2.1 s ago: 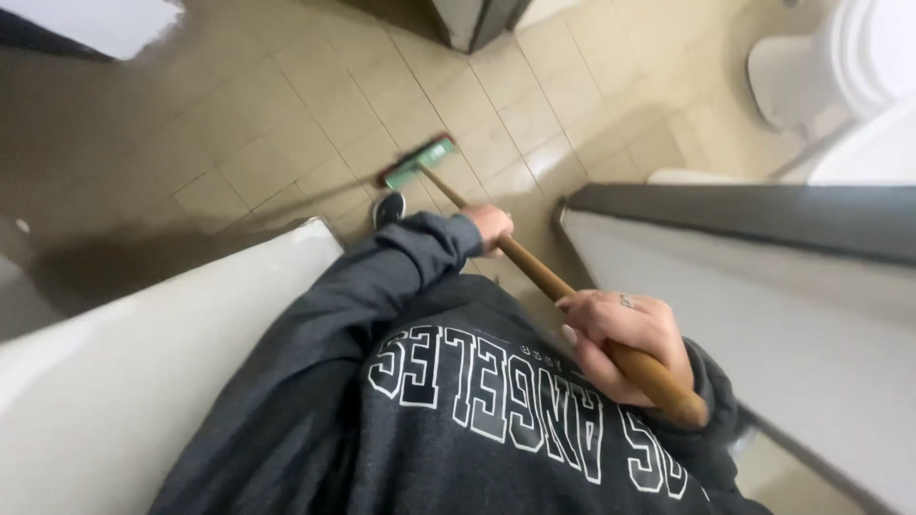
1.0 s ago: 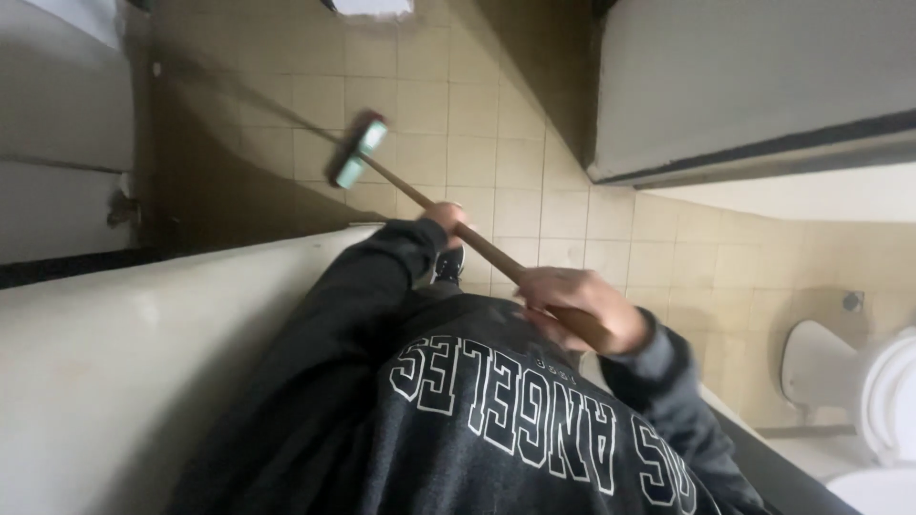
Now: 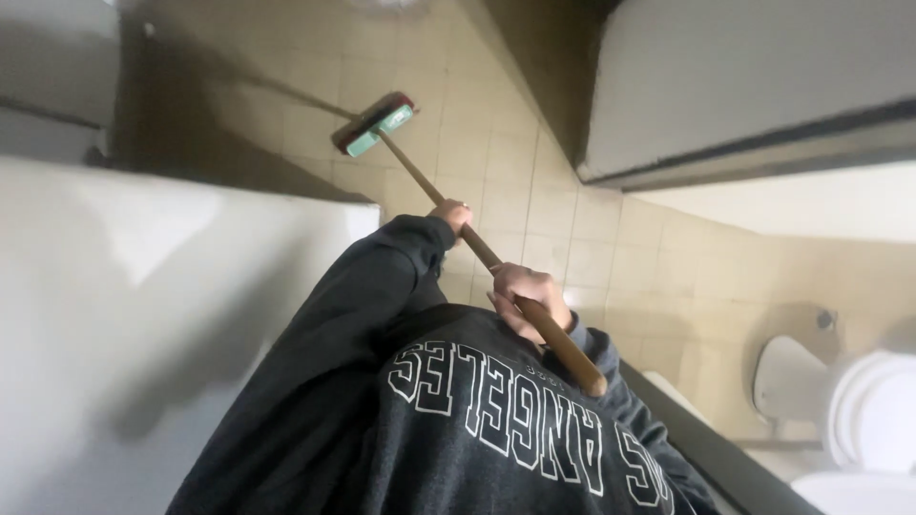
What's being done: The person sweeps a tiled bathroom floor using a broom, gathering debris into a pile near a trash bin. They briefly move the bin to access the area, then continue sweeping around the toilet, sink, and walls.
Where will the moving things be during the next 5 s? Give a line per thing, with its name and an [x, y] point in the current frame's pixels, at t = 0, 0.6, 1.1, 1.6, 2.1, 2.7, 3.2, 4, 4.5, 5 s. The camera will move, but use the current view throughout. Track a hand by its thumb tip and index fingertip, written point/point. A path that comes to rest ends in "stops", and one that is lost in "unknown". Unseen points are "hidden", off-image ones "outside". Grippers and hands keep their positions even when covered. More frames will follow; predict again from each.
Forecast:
green broom with wooden handle: [467, 232] [565, 381] [561, 356] [578, 465] [558, 426] outside [499, 514] outside outside outside
dark clump of dust and hair: hidden hidden [520, 343] [558, 362] [599, 490] [562, 432] [515, 382] [515, 382] outside [520, 491]
left hand: [461, 228]/[464, 230] [543, 346]/[538, 343] [532, 312]/[537, 310] [536, 424]/[538, 423] [532, 392]/[539, 389] [509, 490]/[503, 479] [478, 431]/[481, 429] [463, 489]/[455, 481] outside outside/[494, 513]
right hand: [490, 296]/[513, 312] outside [608, 481]/[616, 507] outside outside outside outside outside outside outside

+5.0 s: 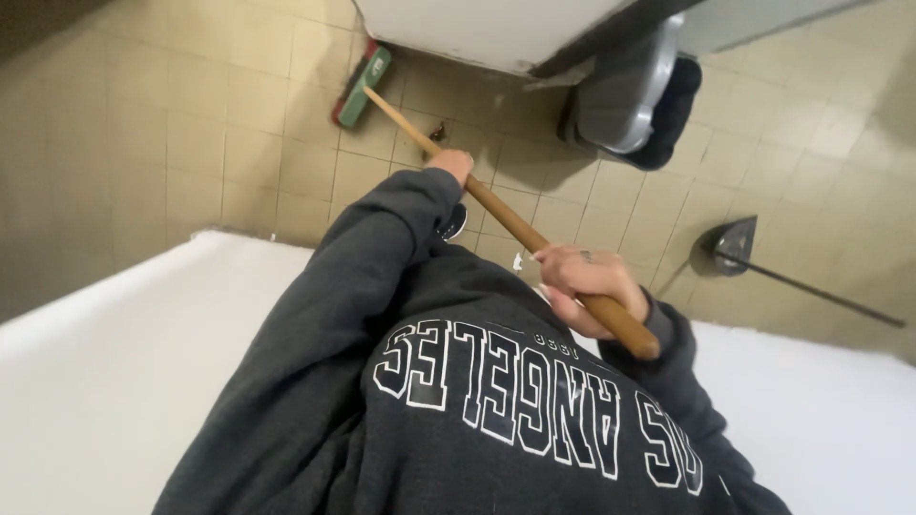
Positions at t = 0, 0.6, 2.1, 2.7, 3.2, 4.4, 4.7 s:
green broom with wooden handle: [479, 192] [533, 262] [471, 234] [580, 321] [543, 282] [637, 325] [661, 323]
dark clump of dust and hair: [437, 133] [437, 133] [437, 133] [536, 191] [537, 190] [581, 213] [610, 232]
left hand: [461, 163]/[461, 171] [510, 252]/[517, 249] [448, 214]/[454, 208] [527, 297]/[530, 296] [486, 265]/[489, 255] [579, 302]/[565, 299] [601, 312]/[584, 304]
right hand: [541, 286]/[567, 306] [572, 393]/[578, 422] [487, 358]/[486, 398] [649, 497]/outside [641, 433]/[644, 458] [782, 499]/outside [789, 508]/outside

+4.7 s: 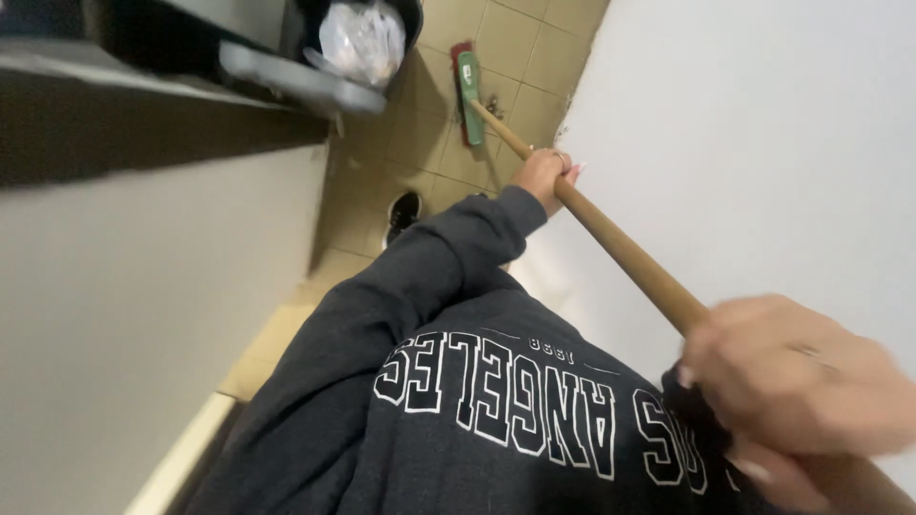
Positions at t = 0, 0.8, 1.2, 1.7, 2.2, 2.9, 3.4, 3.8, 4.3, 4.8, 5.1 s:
green broom with wooden handle: [572, 199] [552, 365] [579, 353] [602, 346] [602, 350] [624, 297] [597, 333] [608, 280] [600, 243] [629, 272] [676, 236]
dark clump of dust and hair: [492, 106] [514, 124] [514, 124] [514, 124] [514, 124] [520, 131] [540, 56] stops
left hand: [575, 166]/[561, 185] [526, 348]/[527, 344] [537, 331]/[543, 328] [555, 301]/[564, 297] [554, 315]/[562, 313] [575, 245]/[587, 243] [552, 304]/[559, 299] [567, 245]/[572, 245] [558, 213]/[563, 212] [576, 247]/[583, 245] [606, 213]/[612, 211]
right hand: [729, 439]/[767, 454] outside [739, 476]/[724, 506] outside [766, 473]/outside outside [753, 446]/[748, 497] [751, 446]/[745, 491] [778, 432]/[748, 476] [860, 403]/[827, 446] outside/[902, 370]

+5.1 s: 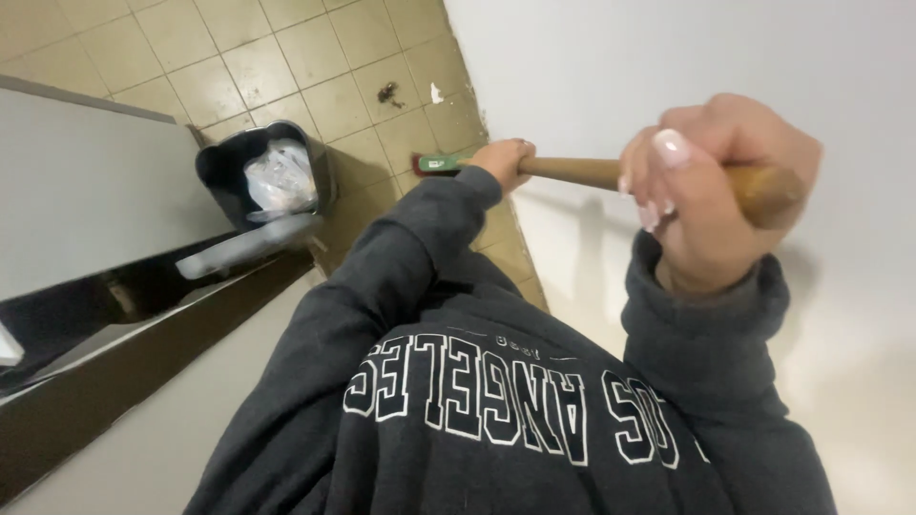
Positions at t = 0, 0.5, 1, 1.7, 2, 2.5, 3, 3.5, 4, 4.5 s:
green broom with wooden handle: [544, 167] [516, 73] [510, 60] outside outside outside outside outside outside outside
dark clump of dust and hair: [388, 94] [399, 75] [382, 84] [382, 84] [382, 84] [382, 84] outside outside outside outside
small white paper scrap: [435, 93] [422, 40] [387, 24] [387, 24] [387, 24] [387, 24] outside stops
left hand: [522, 173]/[524, 168] [498, 83]/[492, 84] [504, 96]/[503, 100] [447, 8]/[441, 7] outside outside outside [425, 9]/[424, 8] outside outside
right hand: [670, 138]/[678, 186] [646, 54]/[704, 74] outside outside outside outside outside outside outside outside

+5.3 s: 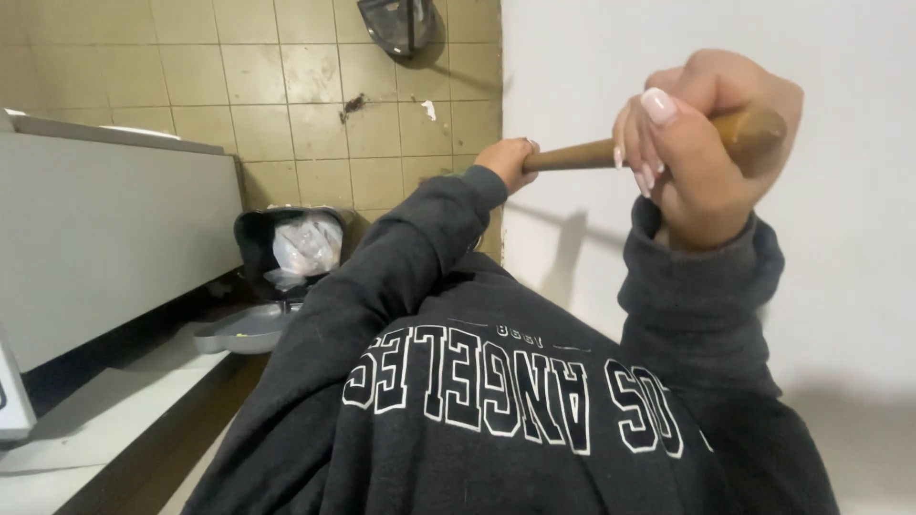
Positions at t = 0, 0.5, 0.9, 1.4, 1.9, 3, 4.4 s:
green broom with wooden handle: [547, 160] [526, 108] [540, 113] [508, 77] [517, 75] [494, 50] [282, 4]
small white paper scrap: [428, 109] [428, 109] [428, 109] [428, 109] [396, 77] [425, 16] outside
left hand: [530, 172]/[533, 168] [504, 125]/[502, 119] [524, 134]/[519, 130] [493, 105]/[496, 96] [498, 99]/[498, 95] [469, 76]/[472, 62] [337, 26]/[334, 29]
right hand: [657, 97]/[673, 143] [630, 69]/[690, 92] [625, 67]/[701, 91] [577, 7]/[636, 20] [661, 27]/[755, 0] outside outside

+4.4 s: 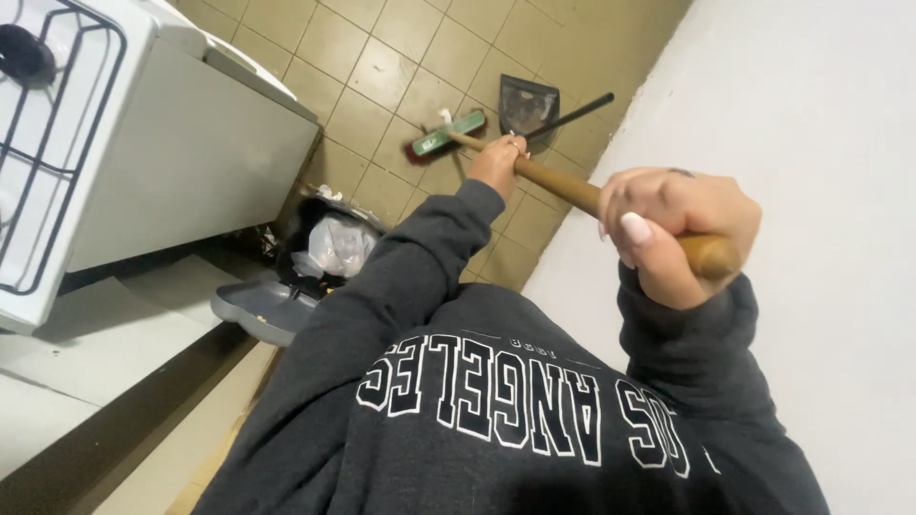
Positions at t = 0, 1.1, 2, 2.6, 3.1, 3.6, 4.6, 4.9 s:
green broom with wooden handle: [532, 169] [433, 76] outside outside [436, 75] [438, 137] [481, 159] [517, 158]
small white paper scrap: [445, 114] [423, 57] stops
crumpled white tissue: [329, 193] [329, 193] [329, 193] [329, 193] hidden hidden [380, 198] [418, 163]
left hand: [524, 154]/[521, 156] [453, 107]/[450, 86] [490, 23]/[484, 11] [474, 37]/[471, 7] [432, 108]/[426, 86] [430, 142]/[425, 129] [468, 159]/[463, 146] [504, 153]/[501, 136]
right hand: [634, 220]/[665, 257] [463, 21]/[493, 46] outside outside outside [519, 127]/[559, 138] [603, 177]/[641, 172] [669, 244]/[707, 227]

